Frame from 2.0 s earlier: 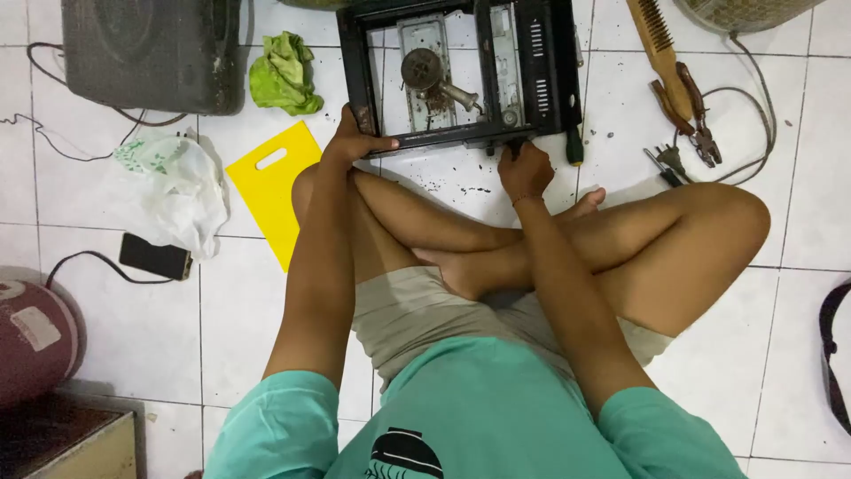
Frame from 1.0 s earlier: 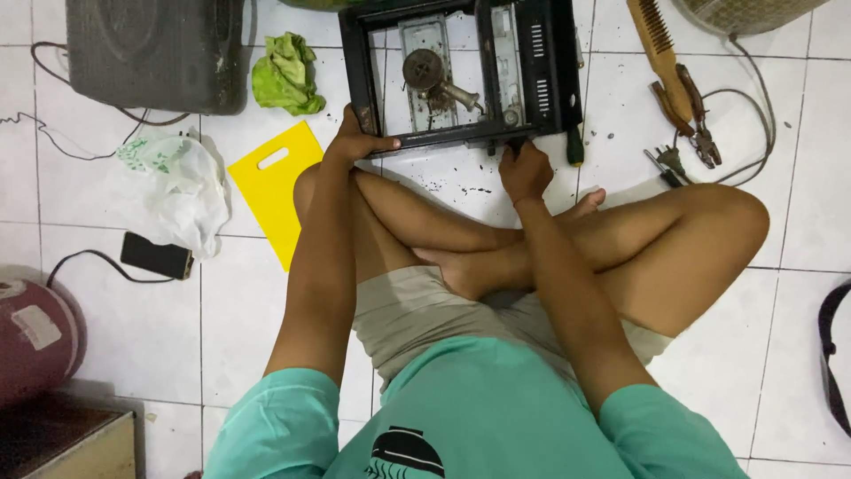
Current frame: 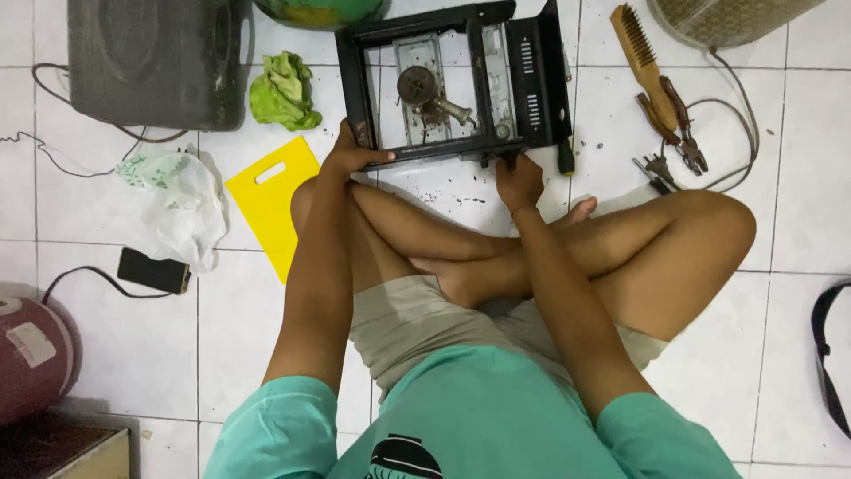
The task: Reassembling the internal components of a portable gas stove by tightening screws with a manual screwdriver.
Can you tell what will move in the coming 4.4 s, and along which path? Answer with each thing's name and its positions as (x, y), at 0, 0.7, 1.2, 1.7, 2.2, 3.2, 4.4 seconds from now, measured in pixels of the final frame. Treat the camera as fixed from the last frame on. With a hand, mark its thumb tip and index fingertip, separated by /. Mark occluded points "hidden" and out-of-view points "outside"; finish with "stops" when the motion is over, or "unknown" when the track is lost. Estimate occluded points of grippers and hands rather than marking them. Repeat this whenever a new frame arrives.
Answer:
black portable gas stove: (453, 82) (457, 92) (460, 94) (460, 92) (471, 79) (460, 88) (455, 91)
left hand: (397, 151)/(351, 117) (394, 155)/(354, 118) (399, 156)/(357, 121) (398, 154)/(356, 118) (400, 127)/(365, 107) (511, 163)/(515, 177) (513, 165)/(527, 172)
right hand: (505, 158)/(505, 173) (503, 174)/(503, 191) (498, 174)/(497, 179) (509, 173)/(505, 190) (520, 168)/(516, 181) (526, 151)/(533, 148) (519, 155)/(525, 153)

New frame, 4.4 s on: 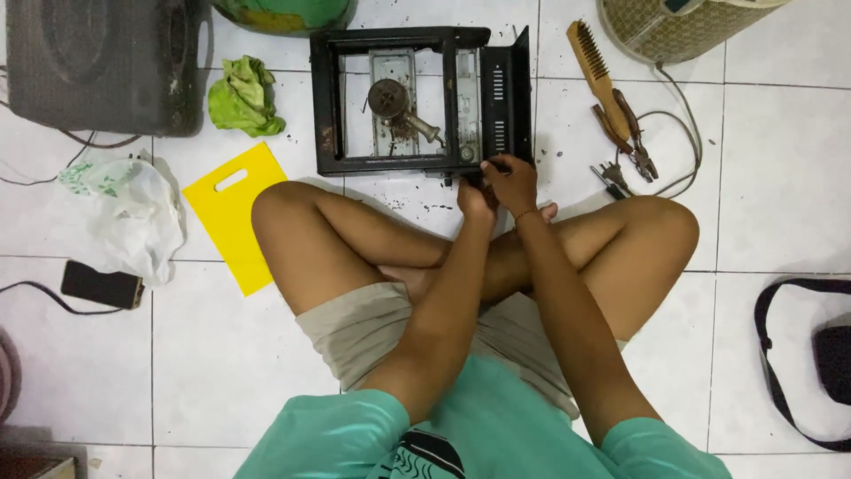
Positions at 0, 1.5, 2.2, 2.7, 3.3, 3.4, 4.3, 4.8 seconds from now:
left hand: (478, 172)/(491, 179) (464, 172)/(482, 174) (459, 169)/(474, 175) (460, 176)/(475, 178) (462, 177)/(472, 187) (464, 177)/(471, 186) (463, 176)/(473, 184) (467, 182)/(467, 190)

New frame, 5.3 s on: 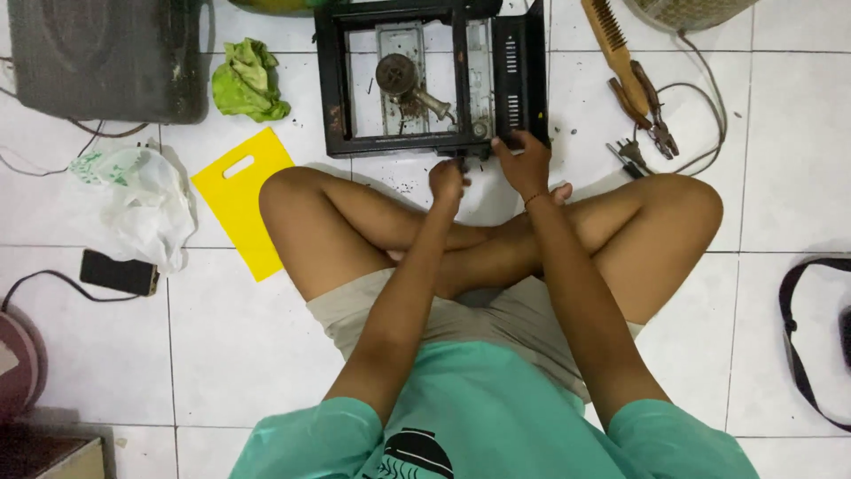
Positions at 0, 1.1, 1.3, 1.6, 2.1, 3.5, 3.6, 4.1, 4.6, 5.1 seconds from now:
green and yellow screwdriver: hidden (547, 143) (547, 143) (547, 143) (547, 143) (591, 99) (585, 112) stops
left hand: (455, 162)/(460, 166) (441, 165)/(449, 164) (444, 166)/(451, 163) (442, 165)/(451, 164) (420, 127)/(423, 150) (403, 136)/(413, 145) (405, 135)/(405, 152) (400, 131)/(399, 151) (420, 130)/(411, 149) (429, 133)/(427, 149)
right hand: (497, 138)/(508, 134) (576, 136)/(575, 132) (569, 132)/(571, 131) (565, 136)/(573, 132) (506, 138)/(509, 152) (588, 139)/(617, 130) (594, 140)/(617, 138) (557, 137)/(565, 134) (532, 128)/(537, 118) (534, 139)/(530, 129)

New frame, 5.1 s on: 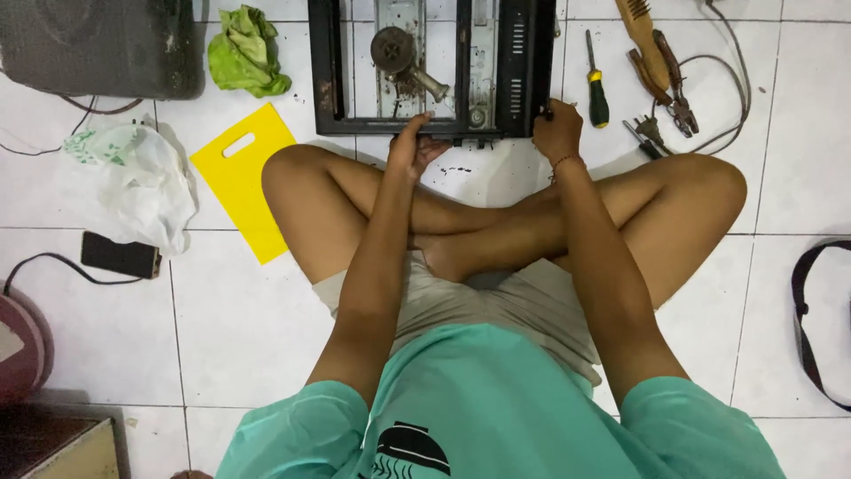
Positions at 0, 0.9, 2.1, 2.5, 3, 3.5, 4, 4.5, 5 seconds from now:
left hand: (433, 108)/(431, 125) (423, 121)/(431, 118) (417, 124)/(429, 121) (417, 126)/(431, 124) (419, 127)/(432, 125) (421, 127)/(433, 124) (420, 127)/(434, 124) (425, 132)/(438, 127) (429, 139)/(439, 136)
right hand: (542, 114)/(539, 104) (550, 101)/(545, 86) (569, 96)/(560, 92) (571, 97)/(564, 101) (574, 96)/(566, 92) (573, 95)/(569, 81) (573, 95)/(569, 84) (577, 90)/(571, 90) (574, 84)/(572, 76)

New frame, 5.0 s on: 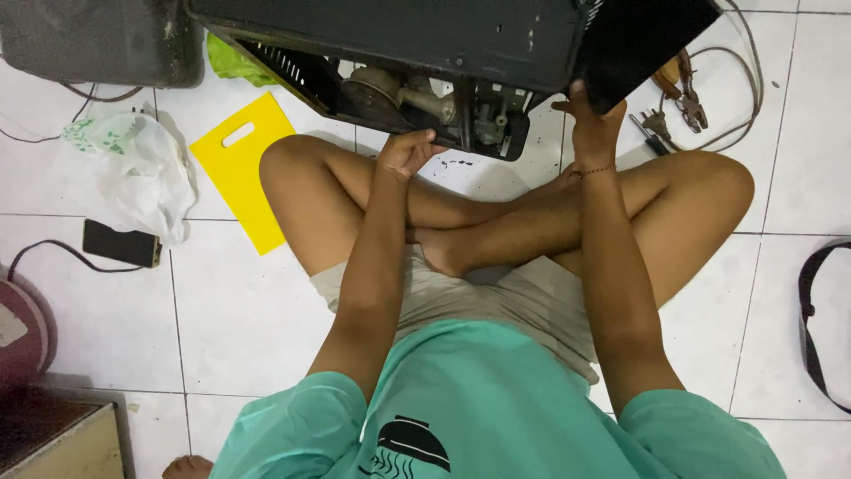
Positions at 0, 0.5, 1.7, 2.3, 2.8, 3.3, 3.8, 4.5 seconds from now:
left hand: (429, 137)/(440, 134) (429, 138)/(439, 133) (428, 132)/(438, 132) (429, 131)/(442, 126) (438, 130)/(448, 126) (427, 123)/(435, 119) (429, 110)/(426, 130) (420, 105)/(416, 126)
right hand: (575, 81)/(573, 73) (571, 82)/(571, 73) (566, 81)/(567, 86) (565, 78)/(564, 84) (574, 68)/(567, 76) (549, 84)/(543, 102) (537, 91)/(531, 105) (592, 105)/(615, 102)

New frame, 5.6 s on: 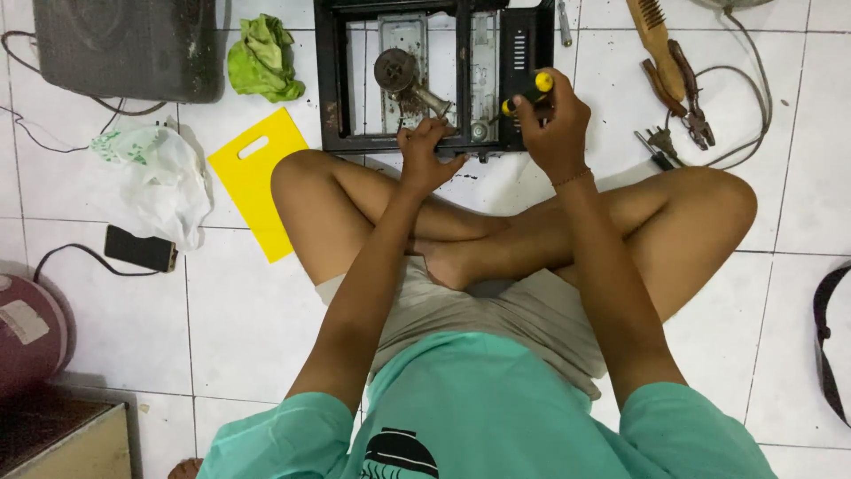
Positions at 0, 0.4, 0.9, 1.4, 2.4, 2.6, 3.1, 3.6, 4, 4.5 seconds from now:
green and yellow screwdriver: (515, 102) (510, 101) (518, 104) (513, 106) (511, 86) (501, 88) hidden hidden hidden (493, 101)
left hand: (465, 159)/(455, 134) (465, 159)/(454, 134) (464, 159)/(453, 134) (465, 160)/(454, 134) (467, 160)/(455, 133) (467, 159)/(454, 133) (468, 160)/(458, 136) (464, 158)/(459, 133) (470, 131)/(482, 116) (488, 125)/(481, 122)
right hand: (520, 98)/(535, 73) (514, 100)/(527, 75) (497, 108)/(524, 84) (494, 105)/(521, 85) (486, 73)/(533, 95) (487, 83)/(517, 93) (494, 120)/(515, 94) (506, 81)/(508, 72) (464, 103)/(459, 53) (472, 113)/(509, 104)

